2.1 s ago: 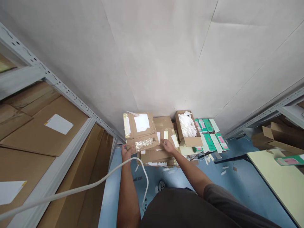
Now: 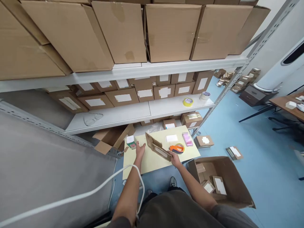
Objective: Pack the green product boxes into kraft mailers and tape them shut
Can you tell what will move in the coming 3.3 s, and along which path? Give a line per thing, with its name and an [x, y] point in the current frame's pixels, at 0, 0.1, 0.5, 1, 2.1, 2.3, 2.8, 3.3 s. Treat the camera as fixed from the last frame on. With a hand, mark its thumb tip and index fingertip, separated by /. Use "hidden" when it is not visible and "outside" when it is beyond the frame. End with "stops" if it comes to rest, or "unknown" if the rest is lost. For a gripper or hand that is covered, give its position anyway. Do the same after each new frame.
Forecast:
kraft cardboard mailer box: [158, 148] [158, 147] [155, 151] [153, 151] stops
left hand: [148, 141]/[142, 139] [148, 140]/[142, 138] [147, 150]/[142, 143] [140, 148]/[142, 143] unknown
right hand: [170, 158]/[165, 152] [171, 158]/[166, 153] [165, 155]/[164, 146] [162, 157]/[162, 147] [159, 150]/[165, 146] [158, 153]/[163, 147] [157, 148]/[160, 143] [156, 151]/[160, 146]

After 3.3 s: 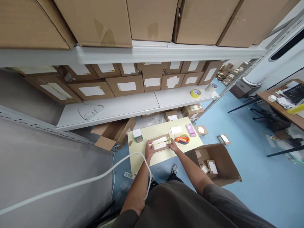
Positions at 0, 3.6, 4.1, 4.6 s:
kraft cardboard mailer box: [160, 143] [166, 149] stops
orange and blue tape dispenser: [182, 139] [169, 145] [169, 144] [166, 145]
left hand: [152, 145]/[152, 144] [164, 140]/[163, 143] [160, 141]/[158, 142] [156, 142]/[155, 143]
right hand: [166, 143]/[167, 138] [170, 150]/[168, 145] [169, 148]/[168, 145] [168, 147]/[167, 145]

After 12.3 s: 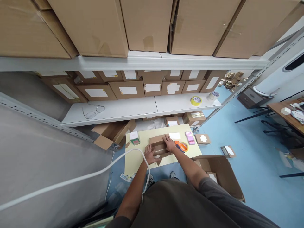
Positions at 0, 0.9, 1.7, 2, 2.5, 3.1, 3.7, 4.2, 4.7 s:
kraft cardboard mailer box: [160, 148] [163, 147] [153, 158] [142, 192] outside outside outside outside outside
left hand: [160, 158]/[157, 151] [162, 157]/[160, 156] [155, 169]/[156, 173] [148, 206]/[150, 208] outside outside outside outside outside
right hand: [166, 149]/[162, 139] [175, 143]/[174, 140] [162, 149]/[157, 144] [149, 173]/[142, 170] outside outside outside outside outside

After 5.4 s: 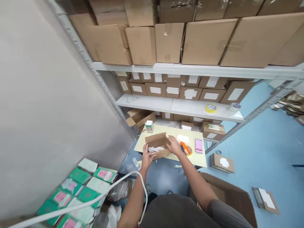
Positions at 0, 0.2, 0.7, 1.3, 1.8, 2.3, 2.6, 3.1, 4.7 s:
kraft cardboard mailer box: [157, 146] [162, 140] [162, 136] [162, 137] [162, 137] [162, 137] [162, 137] [162, 137] [165, 136]
green and white product box: [150, 127] [150, 127] [150, 127] [147, 125] [146, 123] [162, 132] [163, 135] [166, 136] [166, 138]
wad of white packing paper: [156, 149] [161, 143] [158, 134] [159, 136] [159, 136] [159, 136] hidden hidden hidden
left hand: [155, 154]/[155, 155] [161, 148]/[159, 148] [156, 140]/[158, 138] [145, 126]/[147, 121] [140, 123]/[140, 117] [155, 134]/[158, 127] [155, 136]/[157, 130] [159, 137]/[160, 132] [157, 142]/[160, 140]
right hand: [167, 144]/[165, 138] [171, 140]/[170, 134] [157, 129]/[158, 125] [145, 127]/[145, 124] [149, 128]/[152, 119] [167, 135]/[169, 127] [167, 139]/[169, 131] [171, 139]/[173, 131] unknown

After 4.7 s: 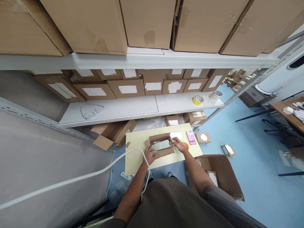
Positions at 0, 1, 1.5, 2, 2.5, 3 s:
kraft cardboard mailer box: [161, 146] [162, 154] [139, 225] outside outside outside
green and white product box: [161, 146] [162, 154] [140, 223] outside outside outside
left hand: [155, 156]/[156, 151] [158, 166]/[160, 167] outside unknown

